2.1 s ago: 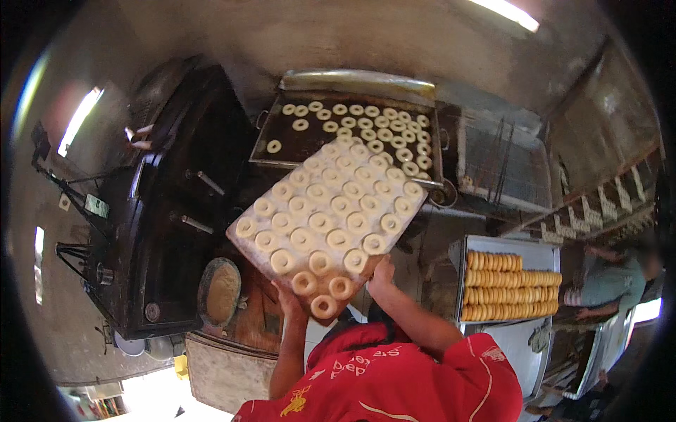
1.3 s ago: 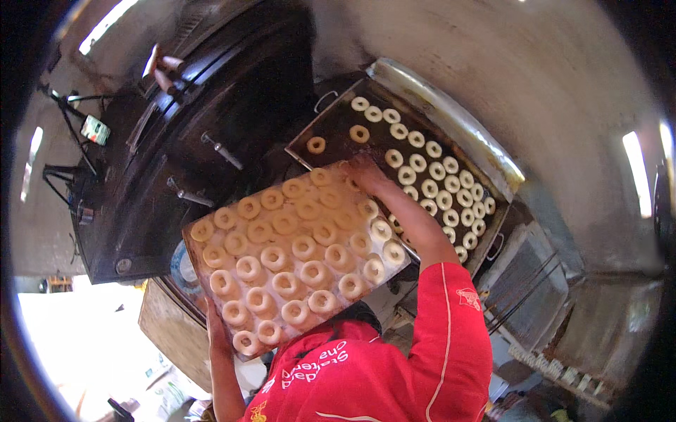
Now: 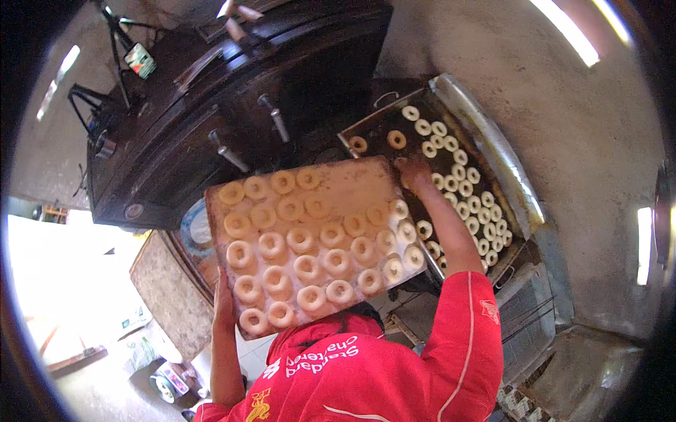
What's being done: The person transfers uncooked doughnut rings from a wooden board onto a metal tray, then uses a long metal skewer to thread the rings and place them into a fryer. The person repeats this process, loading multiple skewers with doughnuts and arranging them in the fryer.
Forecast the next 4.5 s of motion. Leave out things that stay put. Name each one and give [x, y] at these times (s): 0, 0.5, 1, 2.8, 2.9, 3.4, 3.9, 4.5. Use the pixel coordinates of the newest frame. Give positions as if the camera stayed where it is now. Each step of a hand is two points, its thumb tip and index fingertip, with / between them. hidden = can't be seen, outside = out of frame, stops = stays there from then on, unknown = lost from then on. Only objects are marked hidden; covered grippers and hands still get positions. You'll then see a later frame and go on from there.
floured wooden board: [312, 243] [312, 242] [311, 226] [300, 228] [311, 220] [296, 232] [312, 221] [300, 236]
left hand: [219, 267]/[242, 262] [226, 268]/[248, 263] [219, 261]/[240, 255] [215, 262]/[236, 255] [225, 252]/[248, 245] [203, 269]/[224, 263] [227, 255]/[249, 248] [218, 267]/[238, 263]
right hand: [398, 172]/[395, 159] [357, 179]/[352, 172] [395, 202]/[384, 184] [387, 200]/[382, 186] [344, 227]/[337, 206] [393, 178]/[393, 167] [329, 232]/[320, 213] [298, 199]/[286, 176]

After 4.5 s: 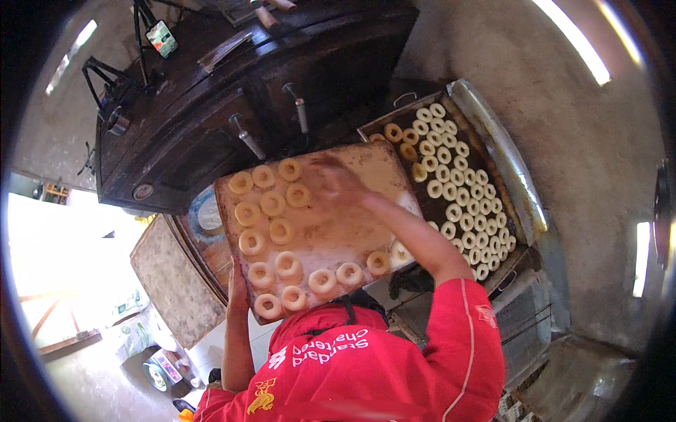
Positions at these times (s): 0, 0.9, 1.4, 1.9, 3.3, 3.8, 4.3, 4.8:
doughnut ring: [400, 253] [400, 253] [400, 253] [400, 253] [400, 253] [400, 253] [496, 219] hidden
left hand: [232, 255]/[252, 253] [241, 249]/[264, 249] [218, 251]/[240, 247] [243, 246]/[266, 246] [215, 239]/[232, 234] [216, 246]/[231, 241] [214, 248]/[230, 241] [220, 245]/[234, 239]
right hand: [319, 190]/[308, 166] [298, 197]/[291, 171] [390, 190]/[387, 177] [265, 207]/[259, 186] [416, 224]/[421, 209] [395, 231]/[398, 221] [418, 198]/[425, 188] [402, 241]/[404, 238]

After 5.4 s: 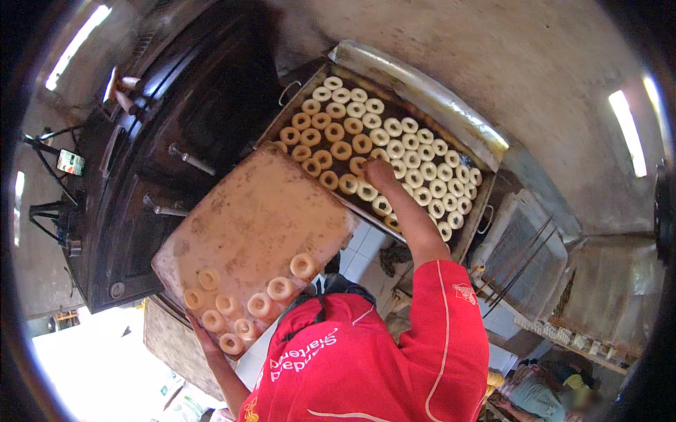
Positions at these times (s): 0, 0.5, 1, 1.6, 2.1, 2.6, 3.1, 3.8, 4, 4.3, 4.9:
floured wooden board: [255, 248] [253, 250] [253, 252] [256, 249] [254, 251] [253, 250] [208, 325] [187, 379] [185, 374] [178, 363] [178, 363]
thin wooden turning stick: hidden hidden hidden hidden hidden hidden hidden [239, 284] [236, 284] [246, 287] [263, 310]
left hand: [185, 313]/[198, 302] [188, 318]/[200, 306] [188, 318]/[201, 306] [186, 316]/[200, 304] [188, 318]/[201, 306] [190, 320]/[202, 308] [206, 396]/[210, 383] [226, 397]/[227, 390] [220, 385]/[224, 381] [222, 339]/[214, 336] [233, 287]/[223, 284]
right hand: [369, 174]/[364, 168] [367, 173]/[367, 171] [367, 165]/[367, 164] [367, 189]/[366, 187] [370, 187]/[373, 184] [360, 172]/[360, 169] [295, 221]/[291, 215] [247, 299]/[250, 290] [238, 291]/[243, 284] [248, 296]/[252, 293] [266, 328]/[268, 327]

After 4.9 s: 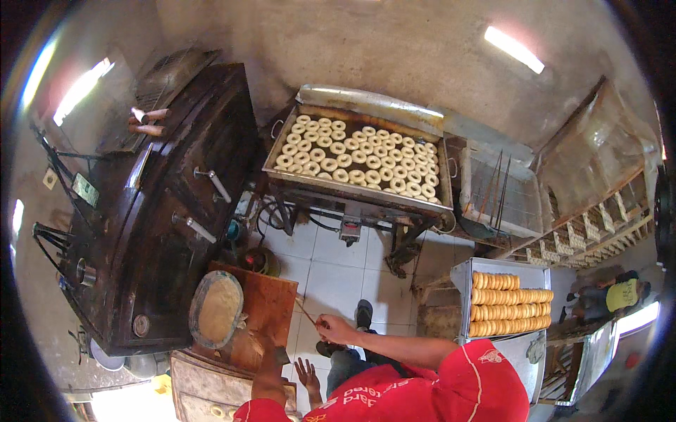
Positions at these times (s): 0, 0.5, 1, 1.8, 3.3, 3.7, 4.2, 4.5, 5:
thin wooden turning stick: [306, 312] [316, 295] [231, 253] [398, 177] [348, 167] [348, 167] [386, 206] [402, 216] [424, 228]
thin wooden turning stick: [259, 329] hidden hidden [350, 177] [304, 164] [300, 156] [316, 161] [332, 154] [345, 163]
left hand: [264, 320]/[252, 322] [290, 305]/[298, 303] [275, 283]/[283, 276] [340, 190]/[338, 193] [293, 174]/[289, 175] [291, 168]/[289, 167] [313, 179]/[316, 181] [327, 173]/[326, 174] [333, 179]/[334, 178]
right hand: [316, 328]/[318, 328] [300, 319]/[300, 315] [264, 287]/[269, 287] [424, 184]/[415, 177] [376, 173]/[368, 167] [376, 175]/[369, 170] [392, 236]/[391, 236] [402, 244]/[402, 242] [422, 258]/[421, 256]

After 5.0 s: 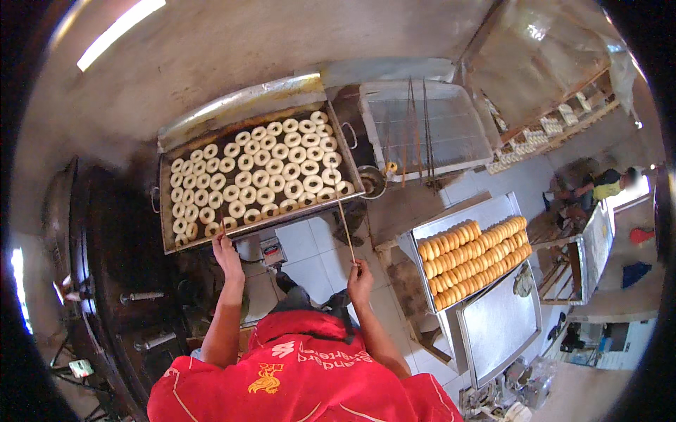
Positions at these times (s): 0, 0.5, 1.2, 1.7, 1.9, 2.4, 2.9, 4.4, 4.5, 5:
thin wooden turning stick: [346, 228] [397, 206] [382, 197] [361, 190] [358, 188] [372, 194] [366, 188] [358, 200] [359, 197] [361, 192]
thin wooden turning stick: [223, 222] [300, 190] [332, 184] [314, 173] [311, 179] [325, 157] [321, 147] [304, 158] [304, 159] [291, 189]
left hand: [225, 237]/[226, 232] [286, 203]/[287, 199] [328, 184]/[321, 189] [309, 177]/[307, 180] [304, 182]/[299, 184] [321, 158]/[316, 160] [318, 152]/[315, 153] [301, 164]/[298, 166] [303, 167]/[299, 168] [291, 195]/[287, 194]
right hand: [354, 265]/[354, 260] [421, 222]/[413, 211] [410, 207]/[399, 197] [387, 211]/[377, 200] [386, 212]/[377, 200] [388, 218]/[385, 203] [380, 210]/[377, 196] [377, 204]/[372, 193] [377, 205]/[371, 195] [385, 205]/[376, 195]

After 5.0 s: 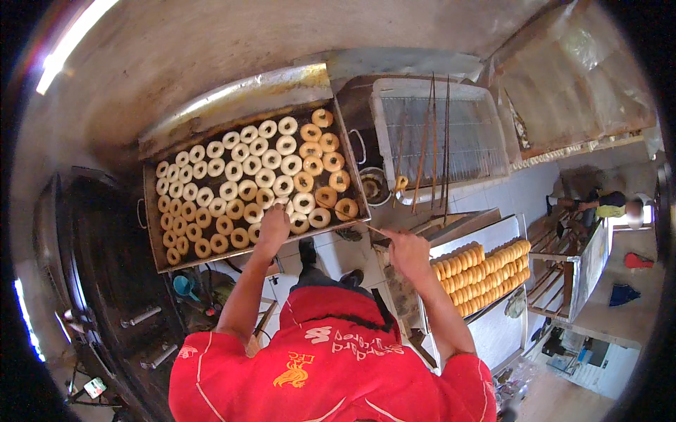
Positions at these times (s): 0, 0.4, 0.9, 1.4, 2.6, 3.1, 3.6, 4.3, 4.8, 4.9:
thin wooden turning stick: [364, 225] [374, 223] [371, 193] [325, 156] [341, 188] [318, 171] [300, 146] [271, 148] [296, 176] [301, 177]
thin wooden turning stick: [285, 204] [302, 215] [291, 189] [272, 128] [285, 161] [249, 151] [238, 137] [220, 159] [245, 173] [244, 182]
left hand: [286, 212]/[282, 210] [298, 222]/[293, 222] [285, 197]/[282, 195] [273, 135]/[269, 134] [281, 170]/[278, 166] [249, 161]/[244, 159] [237, 147]/[234, 144] [224, 166]/[218, 162] [243, 189]/[237, 181] [245, 197]/[238, 189]
right hand: [390, 243]/[382, 228] [405, 228]/[397, 224] [391, 224]/[385, 208] [355, 182]/[346, 169] [380, 213]/[370, 200] [344, 195]/[336, 180] [331, 170]/[323, 158] [305, 170]/[298, 159] [329, 190]/[319, 179] [337, 193]/[326, 182]

